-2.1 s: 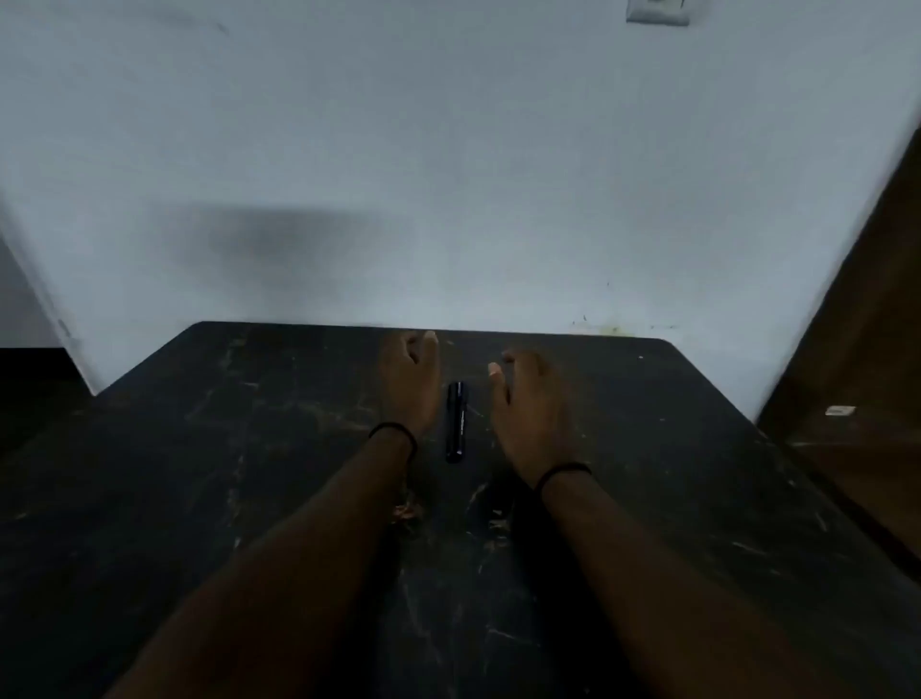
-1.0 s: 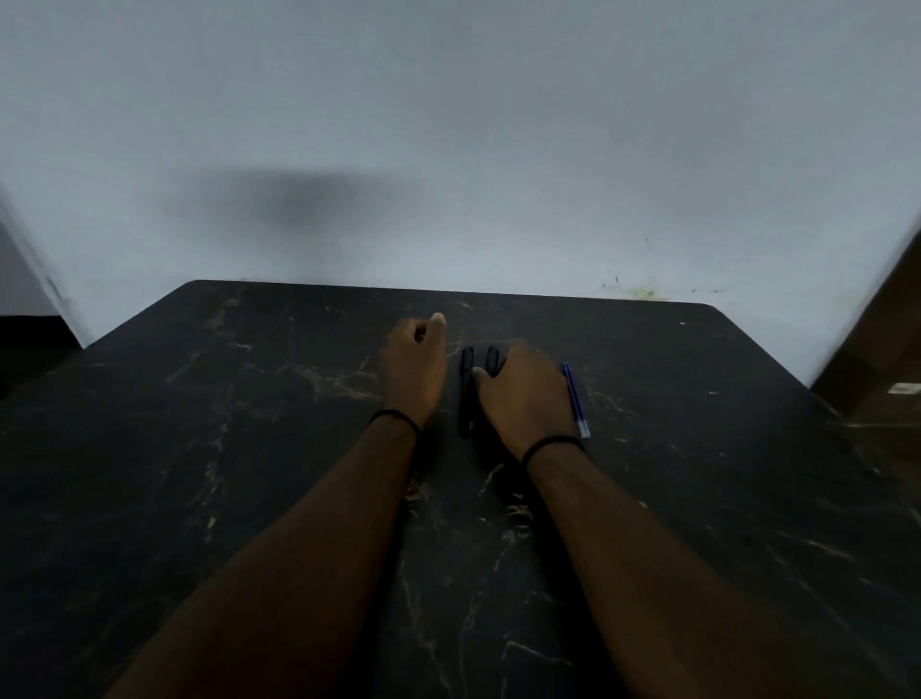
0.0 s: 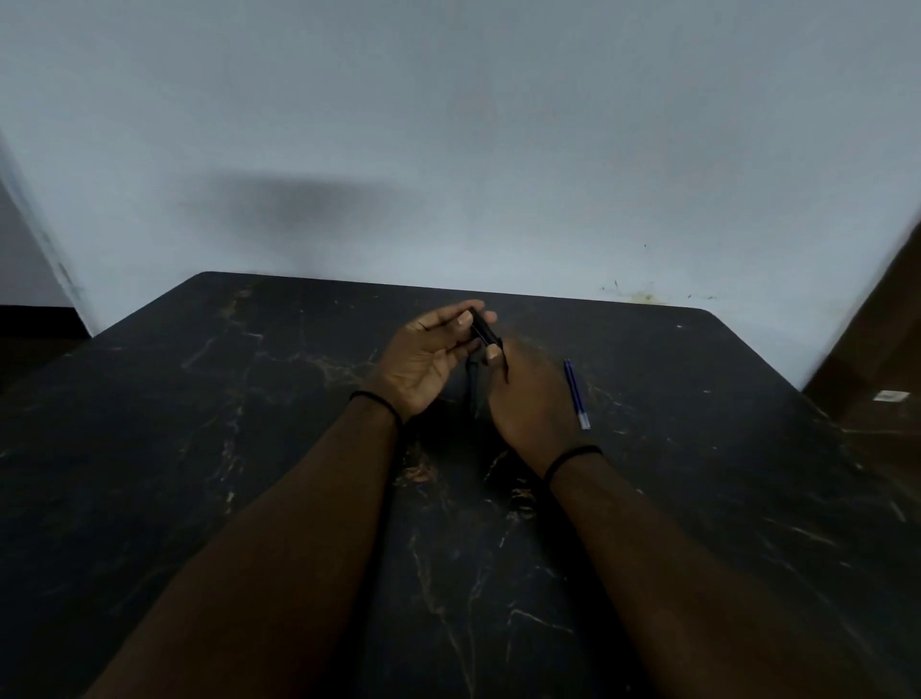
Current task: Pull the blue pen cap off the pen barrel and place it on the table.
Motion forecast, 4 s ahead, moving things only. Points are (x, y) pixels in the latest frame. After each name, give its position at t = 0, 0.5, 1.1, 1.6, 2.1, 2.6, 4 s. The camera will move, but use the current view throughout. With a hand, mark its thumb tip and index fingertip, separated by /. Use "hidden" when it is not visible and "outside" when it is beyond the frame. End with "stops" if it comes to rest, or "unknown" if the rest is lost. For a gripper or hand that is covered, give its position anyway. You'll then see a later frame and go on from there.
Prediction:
dark pen cap: (479, 319) (470, 321) (405, 345) (412, 376) stops
blue-tipped pen grip section: hidden (477, 334) (477, 339) (499, 319) (476, 313) (464, 314) (463, 321)
left hand: (467, 322)/(482, 308) (469, 324)/(482, 322) (411, 316)/(395, 347) (407, 318)/(398, 351) (469, 316)/(500, 310) (466, 317)/(486, 317) (467, 324)/(478, 315)
right hand: (494, 344)/(489, 365) (484, 346)/(485, 373) (485, 341)/(499, 380) (506, 334)/(508, 361) (488, 338)/(466, 358) (479, 337)/(469, 368) (492, 344)/(481, 363)

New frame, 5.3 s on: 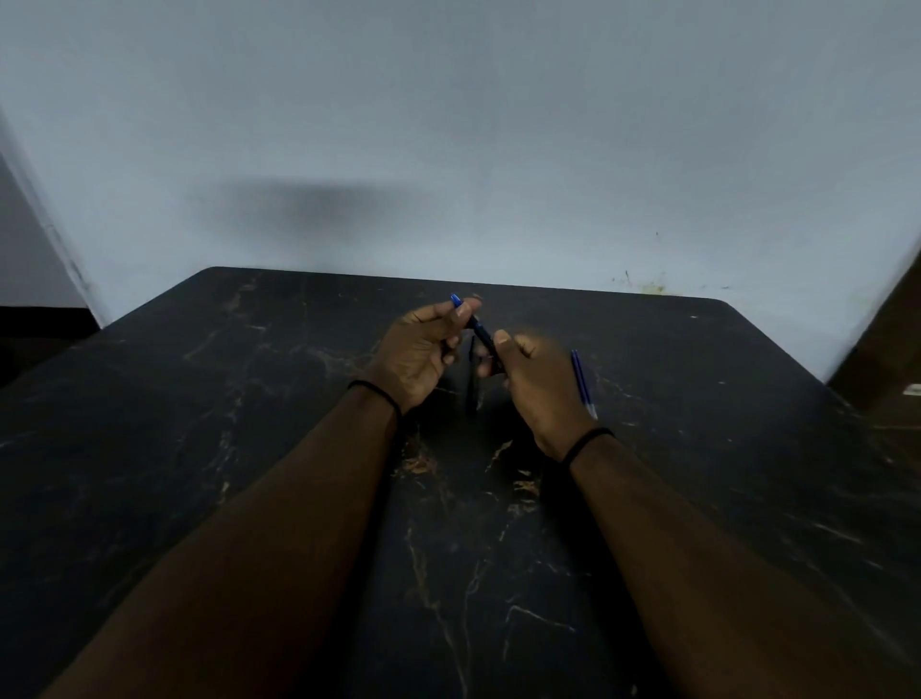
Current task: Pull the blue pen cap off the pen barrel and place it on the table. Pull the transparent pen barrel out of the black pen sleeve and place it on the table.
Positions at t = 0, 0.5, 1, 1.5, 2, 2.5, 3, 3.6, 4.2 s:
black pen barrel: (492, 350) (488, 350) (494, 347) (499, 347) (526, 344) (528, 344) (576, 312) (517, 333) (494, 317)
blue-tipped pen grip section: (465, 310) (465, 312) (465, 313) (444, 300) (420, 321) (397, 342) (374, 362) stops
blue ink refill: hidden hidden hidden (470, 331) (495, 315) (497, 315) (569, 270) (546, 281) (604, 268)
left hand: (466, 314)/(476, 306) (467, 314)/(478, 307) (467, 314)/(480, 309) (443, 299)/(452, 295) (406, 323)/(404, 314) (393, 331)/(358, 312) (524, 346)/(533, 327) (521, 336)/(525, 353) (504, 312)/(491, 344)
right hand: (501, 329)/(478, 359) (491, 336)/(478, 354) (482, 340)/(479, 355) (484, 337)/(483, 355) (507, 324)/(503, 339) (509, 323)/(502, 338) (562, 288)/(563, 289) (539, 292)/(542, 299) (613, 260)/(611, 263)

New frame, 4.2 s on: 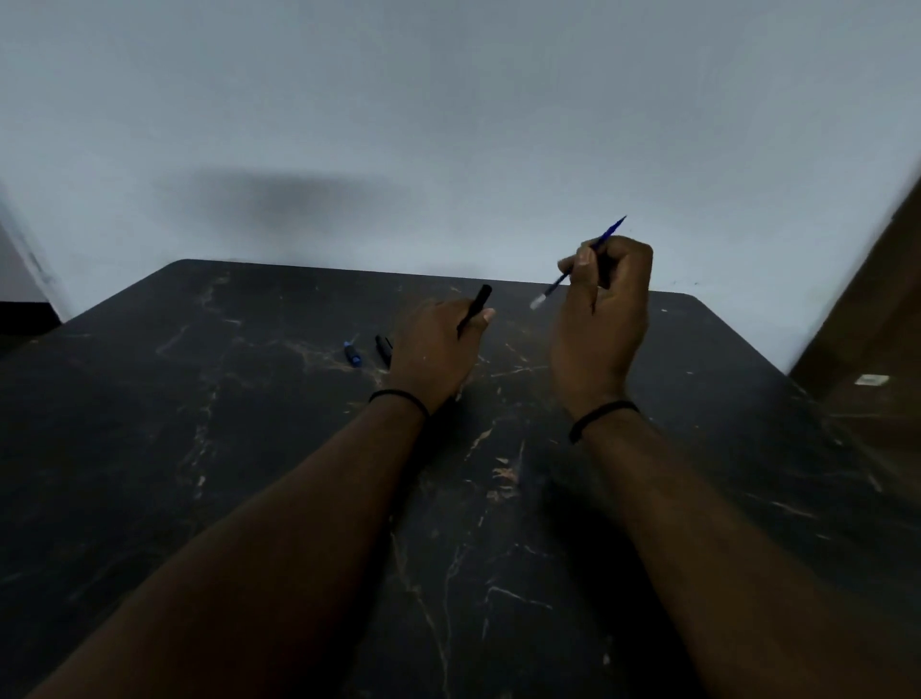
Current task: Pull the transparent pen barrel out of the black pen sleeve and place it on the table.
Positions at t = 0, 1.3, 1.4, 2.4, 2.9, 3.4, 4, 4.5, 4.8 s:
black pen barrel: (473, 310) (470, 309) (470, 308) (458, 302) (431, 292) (427, 293) (431, 296) (446, 303) (462, 313)
blue ink refill: (580, 262) (575, 356) (574, 356) hidden hidden hidden hidden hidden hidden
blue ink refill: (568, 382) (568, 382) (568, 382) (568, 382) (525, 343) (525, 345) (535, 353) (557, 247) (539, 285)
left hand: (484, 305)/(471, 336) (485, 305)/(470, 336) (485, 305)/(469, 336) (470, 298)/(452, 334) (445, 286)/(438, 323) (439, 287)/(432, 323) (442, 290)/(435, 324) (458, 299)/(453, 311) (471, 313)/(475, 293)
right hand: (588, 254)/(586, 257) (598, 365)/(585, 383) (599, 364)/(589, 385) (519, 349)/(532, 356) (526, 339)/(539, 364) (534, 338)/(546, 356) (528, 342)/(546, 365) (532, 292)/(548, 295) (519, 306)/(529, 299)

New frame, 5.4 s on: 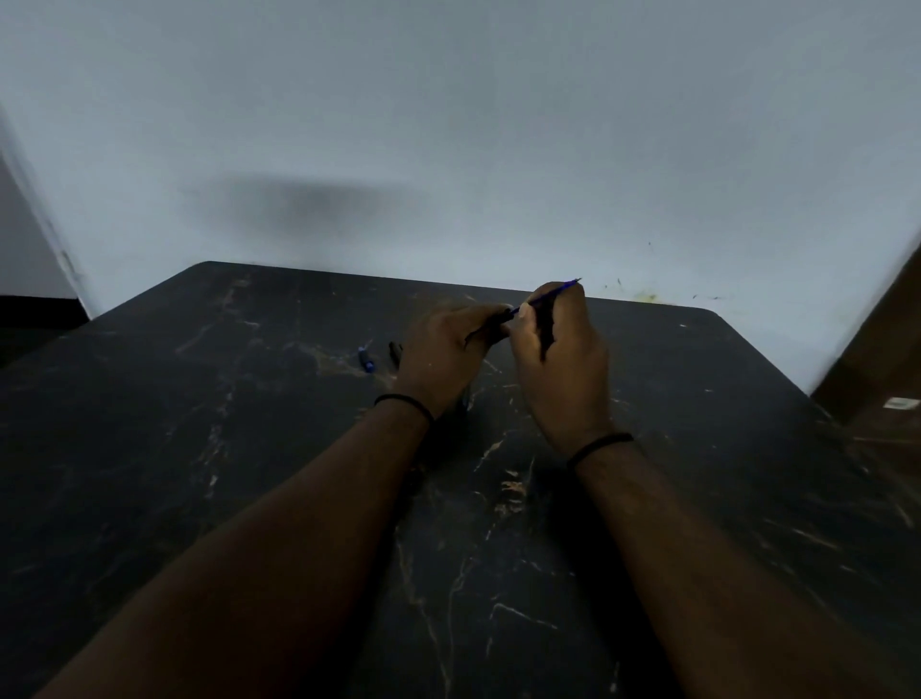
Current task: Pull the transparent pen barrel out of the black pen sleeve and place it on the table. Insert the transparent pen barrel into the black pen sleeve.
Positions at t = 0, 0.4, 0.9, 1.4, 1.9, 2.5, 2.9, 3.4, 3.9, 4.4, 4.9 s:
black pen barrel: (489, 324) (508, 321) (527, 329) (518, 332) (505, 354) (501, 355) (506, 352) stops
blue-tipped pen grip section: (367, 360) (367, 360) (372, 335) (376, 310) (426, 307) (445, 313) (433, 306) (434, 305) (446, 309) (448, 313) (454, 314)
blue ink refill: (544, 295) (525, 286) (536, 277) (506, 287) (463, 330) (468, 333) (467, 329) (468, 329) (472, 331) stops
left hand: (500, 321)/(508, 305) (519, 322)/(522, 337) (367, 326)/(320, 325) (378, 295)/(383, 325) (415, 297)/(431, 305) (432, 302)/(445, 310) (424, 301)/(433, 306) (425, 301)/(434, 304) (437, 305)/(448, 308) (438, 308)/(446, 313) (444, 309)/(450, 312)
right hand: (523, 307)/(533, 314) (515, 312)/(516, 313) (523, 315)/(532, 326) (507, 327)/(516, 333) (490, 348)/(488, 344) (489, 348)/(487, 345) (493, 347)/(490, 343) (493, 348)/(491, 343) (492, 347)/(491, 343) (500, 349)/(500, 328) (491, 352)/(506, 344)

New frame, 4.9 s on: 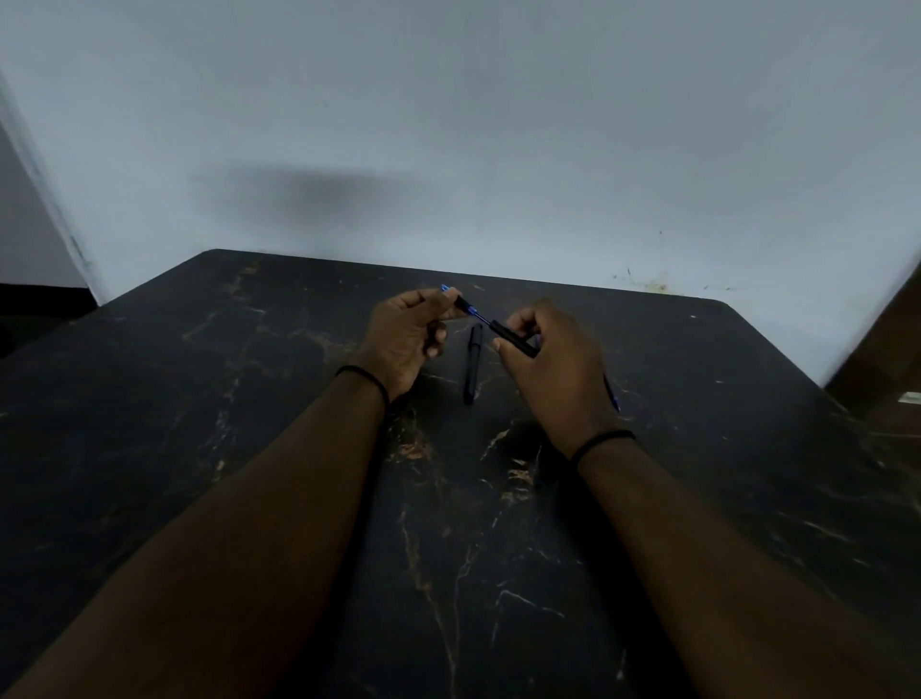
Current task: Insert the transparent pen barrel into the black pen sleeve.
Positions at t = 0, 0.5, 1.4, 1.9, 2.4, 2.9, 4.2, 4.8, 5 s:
black pen barrel: (515, 339) (521, 336) (520, 334) (517, 333) (516, 340) (514, 337) (506, 335) (505, 328) (494, 345)
left hand: (451, 296)/(457, 300) (466, 302)/(473, 307) (466, 306)/(474, 308) (466, 306)/(475, 307) (466, 306)/(474, 308) (465, 307)/(474, 308) (469, 303)/(481, 295) (468, 300)/(481, 296) (462, 297)/(476, 294)
right hand: (498, 340)/(513, 332) (510, 339)/(515, 331) (515, 328)/(524, 351) (510, 323)/(515, 327) (501, 349)/(519, 333) (505, 333)/(517, 332) (496, 333)/(502, 322) (502, 327)/(500, 315) (494, 330)/(473, 340)

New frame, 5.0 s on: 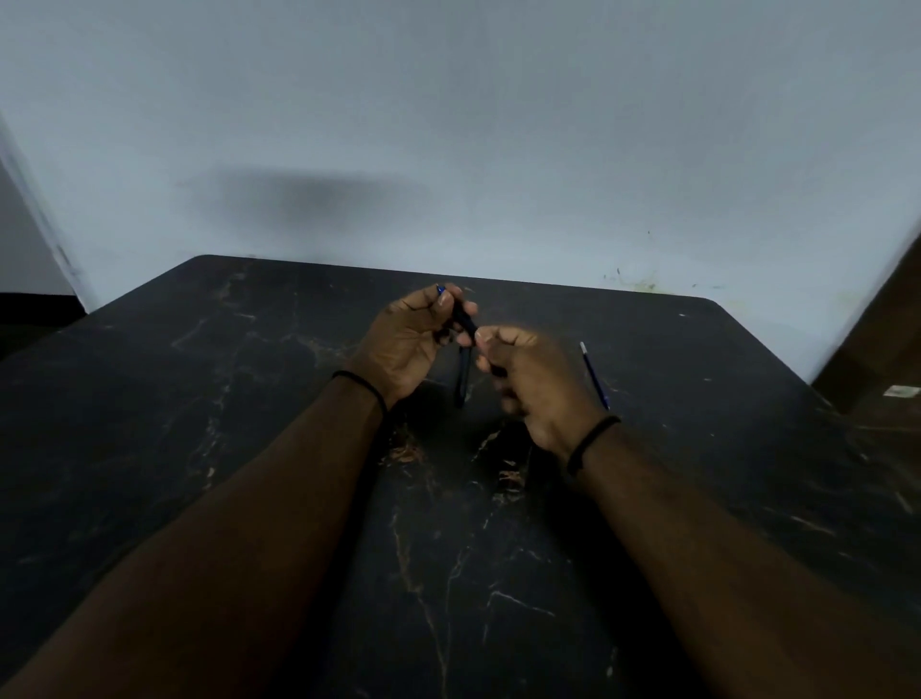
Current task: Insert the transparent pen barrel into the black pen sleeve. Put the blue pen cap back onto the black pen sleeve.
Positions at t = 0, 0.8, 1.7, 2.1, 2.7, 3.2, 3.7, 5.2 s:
black pen barrel: (484, 347) (486, 331) (476, 354) (483, 350) (472, 357) (463, 380) (503, 338) (417, 334)
dark pen cap: hidden (402, 353) (422, 309) (436, 314) (422, 325) (418, 367) (469, 304) (411, 300)
blue-tipped pen grip section: (453, 304) (466, 304) (444, 330) (455, 328) hidden hidden hidden hidden
left hand: (452, 300)/(465, 297) (393, 288)/(383, 327) (417, 296)/(432, 312) (436, 299)/(445, 315) (388, 264)/(458, 299) (451, 295)/(484, 344) (451, 298)/(462, 314) (416, 318)/(397, 341)
right hand: (483, 333)/(462, 343) (491, 330)/(484, 356) (472, 352)/(477, 376) (478, 349)/(480, 371) (464, 355)/(462, 369) (450, 373)/(464, 405) (504, 336)/(494, 348) (440, 340)/(459, 356)

